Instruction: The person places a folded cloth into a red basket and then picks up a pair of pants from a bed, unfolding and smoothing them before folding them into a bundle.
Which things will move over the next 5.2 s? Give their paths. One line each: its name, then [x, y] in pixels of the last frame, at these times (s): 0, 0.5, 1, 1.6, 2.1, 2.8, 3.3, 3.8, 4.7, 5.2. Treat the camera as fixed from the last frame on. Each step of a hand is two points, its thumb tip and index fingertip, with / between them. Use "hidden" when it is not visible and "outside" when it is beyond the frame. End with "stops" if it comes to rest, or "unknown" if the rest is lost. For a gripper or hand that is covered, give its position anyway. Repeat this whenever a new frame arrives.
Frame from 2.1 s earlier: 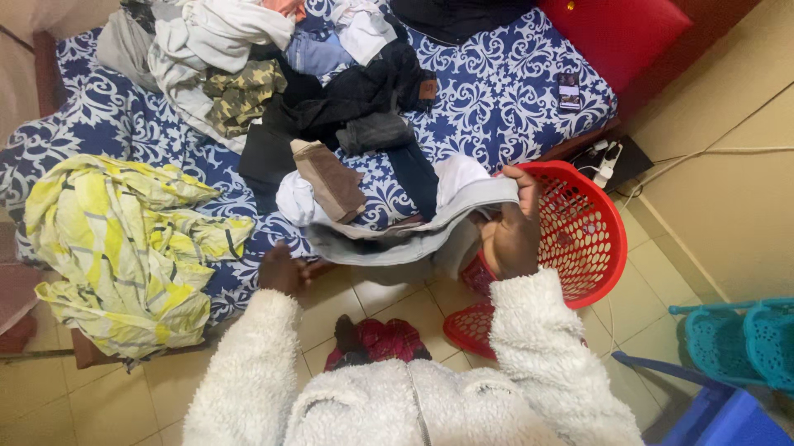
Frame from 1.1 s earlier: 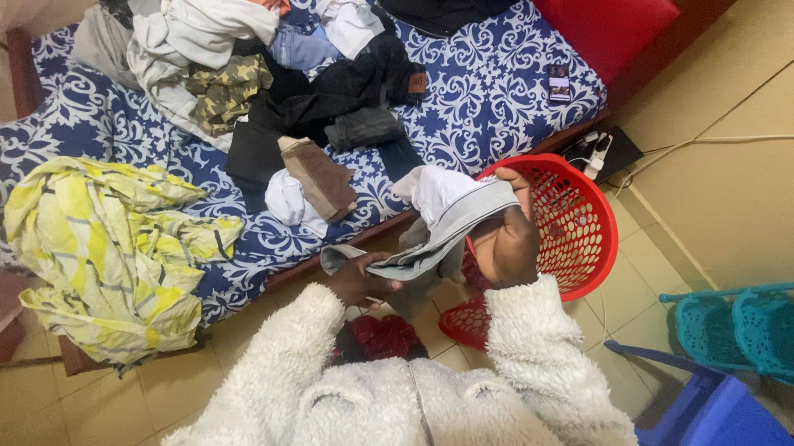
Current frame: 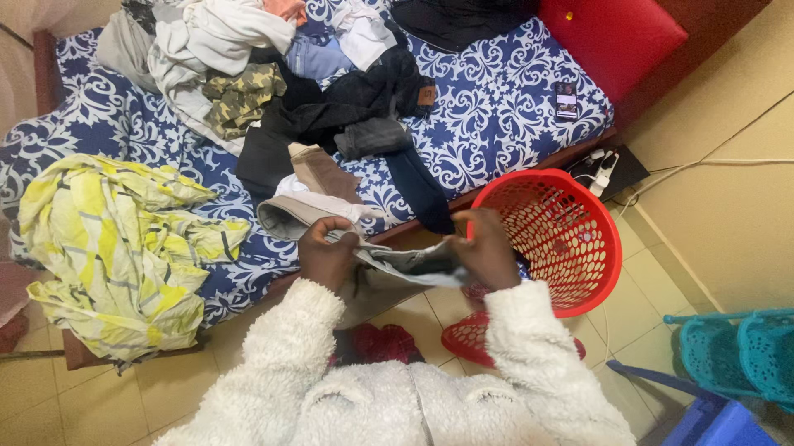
light gray pants: [378, 263] [365, 254] [364, 257] [355, 243] [353, 226] [384, 254] [381, 247] [376, 243] [392, 269] [386, 272]
left hand: [353, 236]/[349, 227] [355, 224]/[341, 208] [348, 239]/[298, 209] [340, 234]/[301, 204] [340, 228]/[283, 185] [372, 256]/[372, 219] [332, 239]/[342, 226] [328, 236]/[332, 220] [348, 259]/[356, 247] [343, 261]/[350, 250]
right hand: [450, 238]/[459, 217] [383, 254]/[378, 243] [371, 278]/[366, 264] [357, 289]/[371, 243] [388, 269]/[370, 242] [398, 250]/[395, 230] [420, 238]/[415, 225] [440, 233]/[443, 220] [446, 236]/[449, 233] [443, 241]/[449, 231]

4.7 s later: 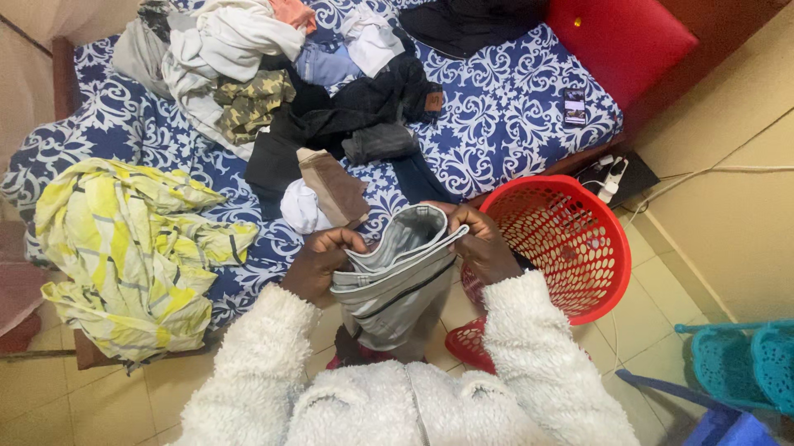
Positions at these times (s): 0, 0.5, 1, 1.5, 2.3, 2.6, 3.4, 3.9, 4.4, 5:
light gray pants: [397, 273] [390, 275] [393, 291] [398, 264] [402, 262] [402, 269] [425, 256] [431, 260] [410, 268] [395, 259]
left hand: [353, 261]/[362, 250] [348, 263]/[355, 253] [373, 296]/[412, 254] [343, 243]/[354, 227] [366, 233]/[352, 210] [361, 222]/[354, 227] [386, 260]/[371, 228] [380, 254]/[379, 240] [357, 226]/[355, 202] [350, 219]/[345, 204]
right hand: [451, 240]/[455, 238] [447, 245]/[453, 235] [440, 249]/[446, 238] [451, 229]/[463, 217] [453, 224]/[447, 219] [455, 218]/[456, 206] [479, 207]/[476, 207] [477, 209]/[480, 206] [478, 215]/[476, 204] [452, 241]/[449, 223]

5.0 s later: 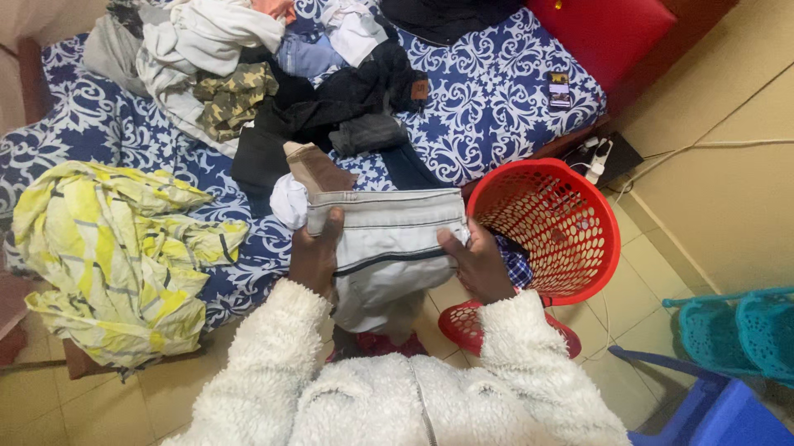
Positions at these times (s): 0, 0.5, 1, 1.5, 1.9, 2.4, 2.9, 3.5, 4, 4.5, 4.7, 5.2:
light gray pants: [385, 254] [394, 251] [409, 247] [397, 245] [384, 240] [396, 248] [394, 260] [396, 268] [379, 252] [374, 268] [382, 268] [407, 254]
left hand: [336, 216]/[331, 200] [339, 234]/[355, 229] [354, 234]/[326, 198] [364, 243]/[358, 197] [347, 240]/[339, 204] [355, 261]/[346, 221] [344, 248]/[341, 221] [341, 236]/[337, 214] [311, 206]/[309, 205] [310, 204]/[336, 214] [313, 220]/[345, 226] [370, 269]/[326, 193]
right hand: [441, 233]/[437, 215] [456, 213]/[451, 199] [474, 205]/[489, 192] [458, 218]/[456, 205] [430, 249]/[438, 219] [444, 237]/[447, 218] [433, 240]/[444, 226] [457, 218]/[460, 210] [417, 242]/[435, 208] [433, 227]/[439, 204] [439, 221]/[445, 200] [473, 207]/[437, 210]

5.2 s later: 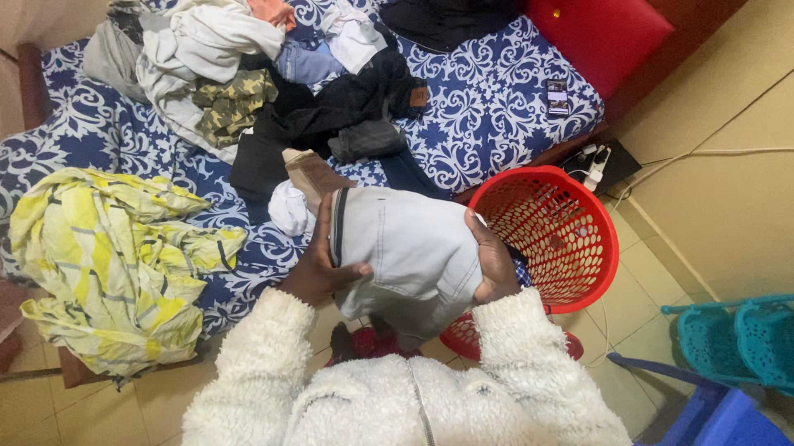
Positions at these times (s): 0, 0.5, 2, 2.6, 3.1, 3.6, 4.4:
light gray pants: [406, 258] [400, 257] [377, 249] [383, 253] [387, 262] [387, 260] [395, 251]
left hand: [368, 273]/[325, 197] [373, 257]/[359, 216] [342, 270]/[332, 221] [342, 271]/[333, 221] [332, 235]/[334, 238] [314, 221]/[333, 229] [368, 261]/[346, 219]
right hand: [470, 211]/[435, 214] [468, 215]/[438, 215] [435, 220]/[433, 216] [442, 229]/[417, 226] [441, 234]/[422, 219] [448, 223]/[442, 206] [463, 217]/[443, 209]

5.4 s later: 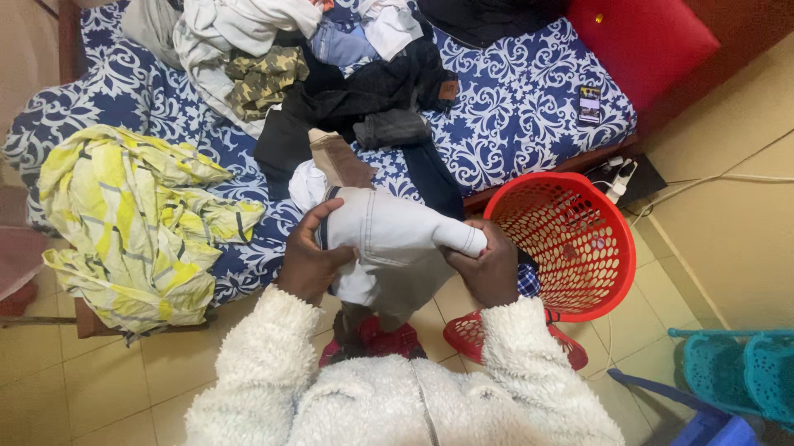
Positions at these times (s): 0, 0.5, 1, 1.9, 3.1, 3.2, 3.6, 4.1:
light gray pants: [391, 248] [397, 252] [414, 259] [384, 254] [409, 268] [411, 267] [405, 264] [407, 248]
left hand: [355, 255]/[344, 204] [332, 243]/[329, 206] [354, 251]/[330, 195] [301, 208]/[315, 219] [409, 214]/[403, 231] [409, 213]/[405, 226] [398, 196]/[391, 216] [349, 227]/[346, 201]
right hand: [443, 251]/[461, 230] [448, 268]/[456, 239] [468, 252]/[457, 227] [424, 269]/[430, 234] [416, 271]/[420, 238] [418, 273]/[421, 236] [415, 279]/[420, 236] [453, 258]/[459, 217]

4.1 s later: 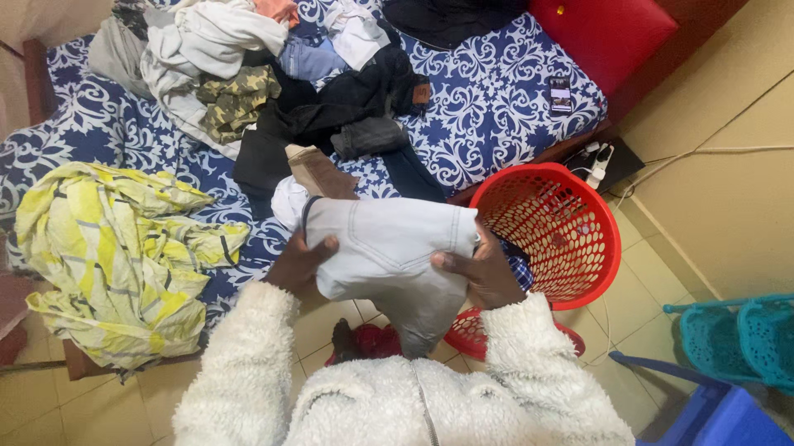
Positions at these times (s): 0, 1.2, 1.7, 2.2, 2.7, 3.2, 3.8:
light gray pants: [395, 254] [411, 241] [426, 248] [422, 255] [390, 246] [379, 258] [378, 275]
left hand: [335, 239]/[331, 213] [375, 252]/[367, 218] [379, 270]/[375, 235] [376, 267]/[338, 196] [339, 257]/[321, 203] [338, 261]/[314, 200] [326, 217]/[332, 205]
right hand: [439, 258]/[442, 218] [446, 244]/[500, 189] [488, 242]/[496, 219] [482, 248]/[519, 220] [436, 284]/[476, 225] [438, 285]/[459, 250] [428, 294]/[439, 270]

